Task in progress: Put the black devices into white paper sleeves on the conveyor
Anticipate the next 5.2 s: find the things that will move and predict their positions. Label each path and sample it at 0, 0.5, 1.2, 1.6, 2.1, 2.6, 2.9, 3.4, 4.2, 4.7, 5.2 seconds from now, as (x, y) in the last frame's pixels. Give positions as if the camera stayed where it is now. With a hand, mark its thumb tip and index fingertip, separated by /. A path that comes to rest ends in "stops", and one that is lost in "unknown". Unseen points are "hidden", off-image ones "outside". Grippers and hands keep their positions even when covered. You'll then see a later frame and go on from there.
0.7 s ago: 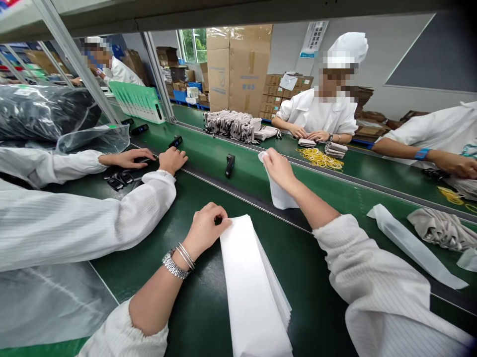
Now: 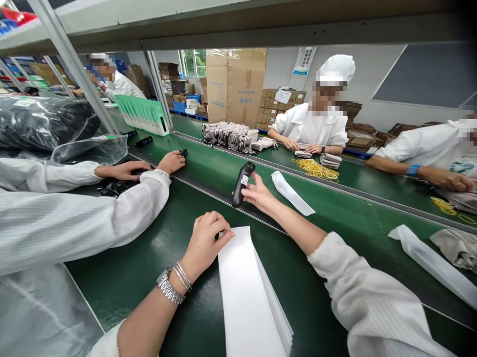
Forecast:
white paper sleeve: (244, 293) (232, 291) (272, 189) (433, 243) stops
right hand: (241, 190)/(247, 173) (231, 228)/(226, 224) (266, 164)/(265, 166) (247, 205)/(242, 206) (248, 204)/(243, 205) (248, 204)/(243, 205) (248, 204)/(243, 205) (248, 205)/(242, 206) (247, 205)/(243, 206) (247, 206)/(242, 206) (250, 201)/(246, 200)

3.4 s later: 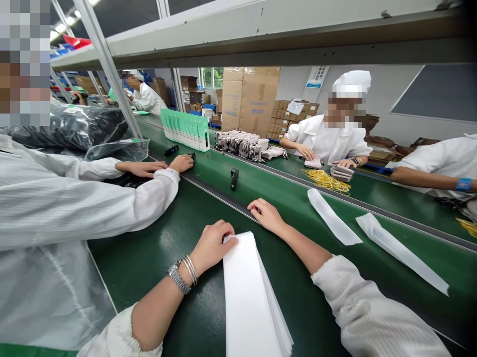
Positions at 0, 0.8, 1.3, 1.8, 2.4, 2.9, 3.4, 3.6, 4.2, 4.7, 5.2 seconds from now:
black device: (234, 178) (234, 178) (234, 178) (234, 178) (271, 185) (260, 202) hidden hidden hidden hidden hidden
black device: (192, 156) (192, 156) (192, 156) (192, 156) (192, 156) (192, 156) (192, 156) (192, 156) (236, 182) (245, 193) hidden
white paper sleeve: (247, 296) (247, 296) (247, 296) (247, 296) (247, 296) (249, 299) (246, 286) (248, 277) (315, 228) stops
left hand: (234, 239)/(233, 241) (234, 240)/(233, 241) (235, 240)/(234, 241) (232, 239)/(229, 237) (234, 232)/(231, 239) (234, 231)/(234, 235) (226, 219)/(224, 224) (225, 217)/(223, 223) (233, 229)/(232, 238) (237, 235)/(233, 237) (231, 225)/(229, 230)
right hand: (254, 210)/(249, 211) (253, 210)/(249, 211) (253, 211)/(249, 211) (256, 206)/(253, 205) (266, 194)/(273, 180) (245, 207)/(258, 180) (225, 229)/(224, 232) (235, 212)/(232, 220) (235, 191)/(236, 182) (244, 198)/(253, 180) (233, 224)/(226, 221)

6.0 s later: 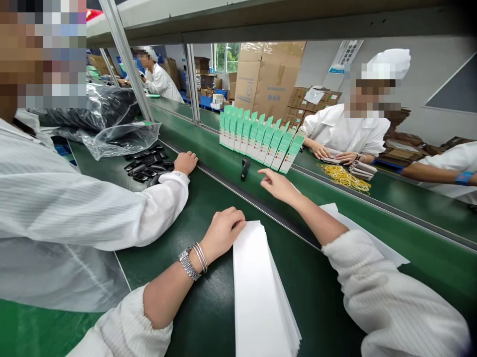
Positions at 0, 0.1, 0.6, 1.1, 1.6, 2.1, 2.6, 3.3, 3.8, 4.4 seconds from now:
black device: (244, 169) (247, 169) (254, 169) (266, 199) hidden hidden hidden hidden hidden hidden
white paper sleeve: (256, 290) (256, 290) (256, 290) (258, 286) (273, 248) outside stops
left hand: (243, 221)/(242, 228) (245, 219)/(242, 228) (243, 219)/(244, 224) (249, 223)/(249, 226) (237, 209)/(237, 215) (238, 215)/(239, 218) (240, 215)/(240, 220) stops
right hand: (264, 182)/(259, 173) (250, 182)/(248, 170) (257, 178)/(260, 167) (255, 205)/(256, 185) (275, 188)/(269, 195) (278, 196)/(270, 194) (267, 204)/(262, 207) stops

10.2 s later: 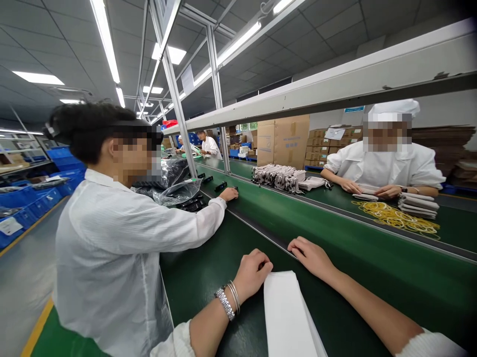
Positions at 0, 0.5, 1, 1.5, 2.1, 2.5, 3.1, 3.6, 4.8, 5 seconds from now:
black device: (236, 190) (236, 190) (236, 190) (236, 190) (236, 190) (236, 190) (236, 190) (236, 190) (289, 222) (291, 219)
left hand: (269, 264)/(270, 271) (269, 264)/(270, 271) (269, 263)/(270, 270) (270, 263)/(271, 270) (270, 263)/(272, 270) (270, 263)/(272, 270) (270, 262)/(271, 268) (271, 259)/(272, 266) (274, 269)/(269, 273) (274, 275)/(270, 276)
right hand: (293, 248)/(290, 252) (293, 247)/(290, 253) (294, 247)/(290, 252) (294, 247)/(290, 252) (294, 247)/(290, 251) (294, 247)/(290, 251) (294, 245)/(290, 250) (295, 244)/(290, 249) (294, 231)/(294, 224) (295, 225)/(297, 217)

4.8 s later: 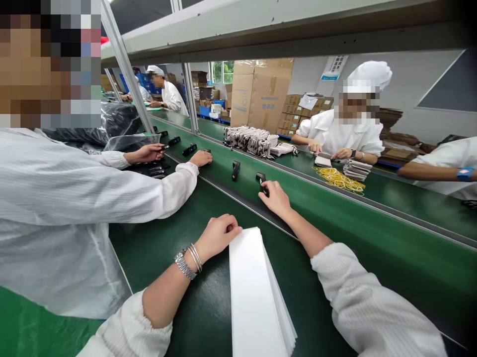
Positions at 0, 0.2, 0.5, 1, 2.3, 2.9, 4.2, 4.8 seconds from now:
black device: (262, 183) (263, 182) (265, 183) (251, 205) hidden hidden hidden hidden
black device: (236, 170) (236, 170) (236, 170) (236, 170) (236, 170) (258, 199) hidden hidden
black device: (189, 150) (189, 150) (189, 150) (189, 150) (189, 150) (189, 150) (255, 179) (253, 202)
white paper sleeve: (253, 293) (253, 293) (253, 293) (249, 296) (286, 200) (330, 223) stops
white paper sleeve: hidden hidden hidden hidden (252, 294) (253, 296) (288, 191) (288, 191)
right hand: (262, 194)/(262, 188) (263, 189)/(265, 181) (264, 190)/(270, 176) (248, 207)/(260, 184) (277, 181)/(279, 182) (258, 199)/(268, 179) (252, 185)/(254, 180) (251, 209)/(262, 183)

